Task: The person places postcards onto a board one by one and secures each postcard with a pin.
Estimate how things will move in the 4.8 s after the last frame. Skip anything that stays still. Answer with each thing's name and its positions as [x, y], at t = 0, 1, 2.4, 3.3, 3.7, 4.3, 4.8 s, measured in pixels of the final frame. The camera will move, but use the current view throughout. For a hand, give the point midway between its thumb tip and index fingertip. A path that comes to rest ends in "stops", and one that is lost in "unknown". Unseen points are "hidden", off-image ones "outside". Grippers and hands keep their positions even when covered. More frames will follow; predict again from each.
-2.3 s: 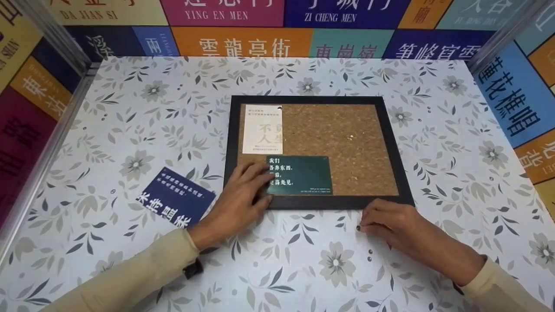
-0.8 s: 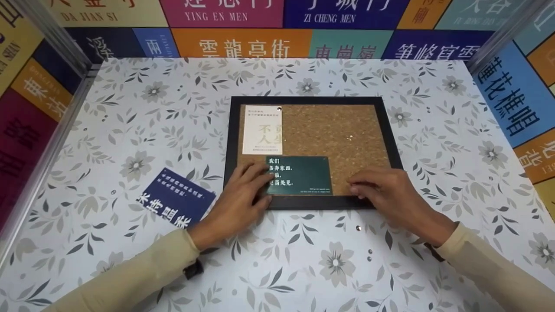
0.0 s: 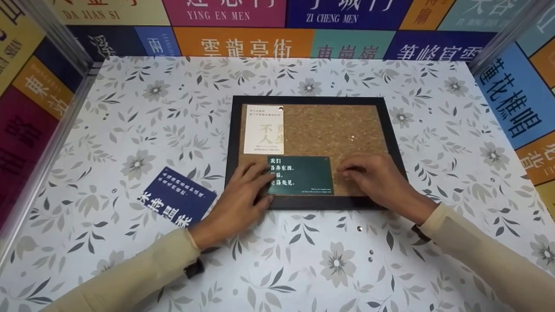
small metal thumbtack: [339, 172] [332, 161] [323, 157] stops
right hand: [345, 170] [337, 161] [327, 153] stops

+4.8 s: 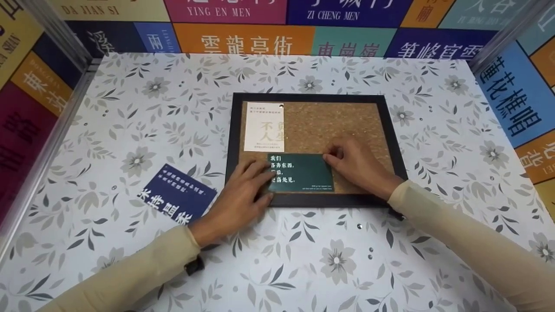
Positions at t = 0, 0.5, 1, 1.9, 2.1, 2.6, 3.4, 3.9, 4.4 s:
navy blue postcard: [174, 197] [174, 197] [174, 197] [174, 197] [174, 197] [176, 196] [176, 196] [174, 189] [174, 179]
left hand: [279, 178] [280, 178] [277, 179] [201, 162] [197, 167] [180, 174] [167, 187] [167, 181] [167, 159]

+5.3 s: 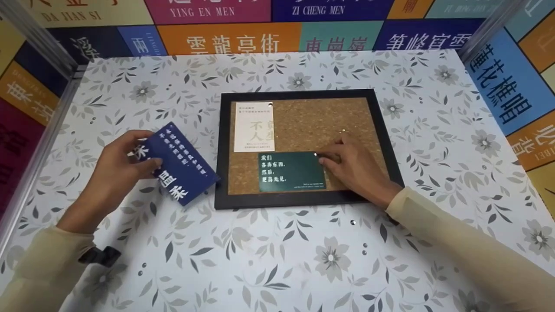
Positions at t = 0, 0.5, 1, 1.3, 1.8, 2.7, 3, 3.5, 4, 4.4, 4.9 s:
navy blue postcard: [176, 164] [199, 154] [213, 145] [221, 139] [234, 132] [254, 124] [263, 122] [275, 120] [286, 119] [292, 120] [300, 119]
left hand: [165, 146] [189, 135] [205, 125] [211, 119] [226, 111] [248, 103] [256, 100] [269, 97] [282, 95] [290, 95] [300, 94]

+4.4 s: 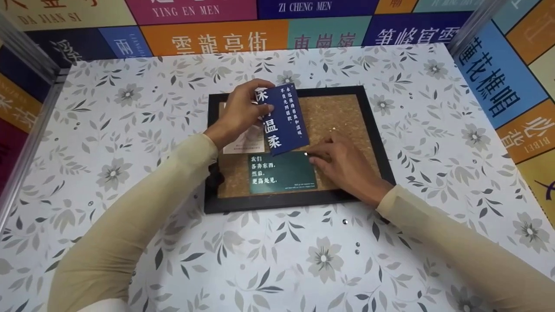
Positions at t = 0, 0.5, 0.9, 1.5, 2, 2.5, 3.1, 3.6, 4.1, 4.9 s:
navy blue postcard: [281, 120] [289, 119] [291, 120] [291, 124] stops
left hand: [278, 94] [288, 93] [288, 96] [290, 101] [291, 103] [291, 103] [291, 104] [289, 106] [295, 122] [290, 135]

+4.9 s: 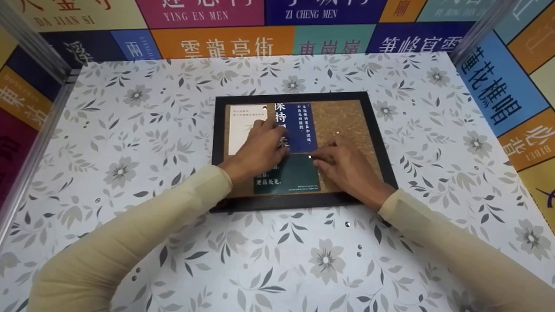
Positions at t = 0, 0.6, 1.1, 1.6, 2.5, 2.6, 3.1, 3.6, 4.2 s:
right hand: [317, 156] [318, 155] [317, 154] [319, 155] [336, 185] [339, 189] [345, 206] [352, 222] [362, 220]

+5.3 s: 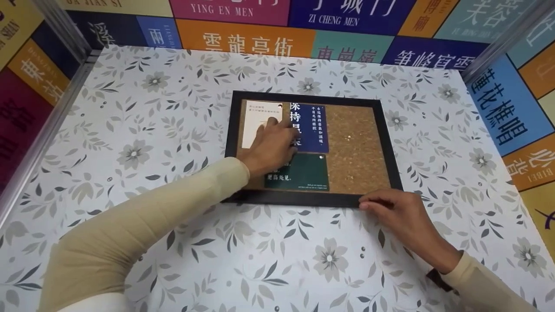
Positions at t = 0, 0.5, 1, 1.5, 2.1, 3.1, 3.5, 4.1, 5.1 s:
small metal thumbtack: [361, 204] [363, 193] [360, 172] [354, 159] [348, 143] [340, 125] [339, 118] [330, 111] [323, 107]
right hand: [365, 201] [368, 189] [364, 168] [359, 156] [353, 140] [344, 122] [343, 116] [335, 109] [329, 102]

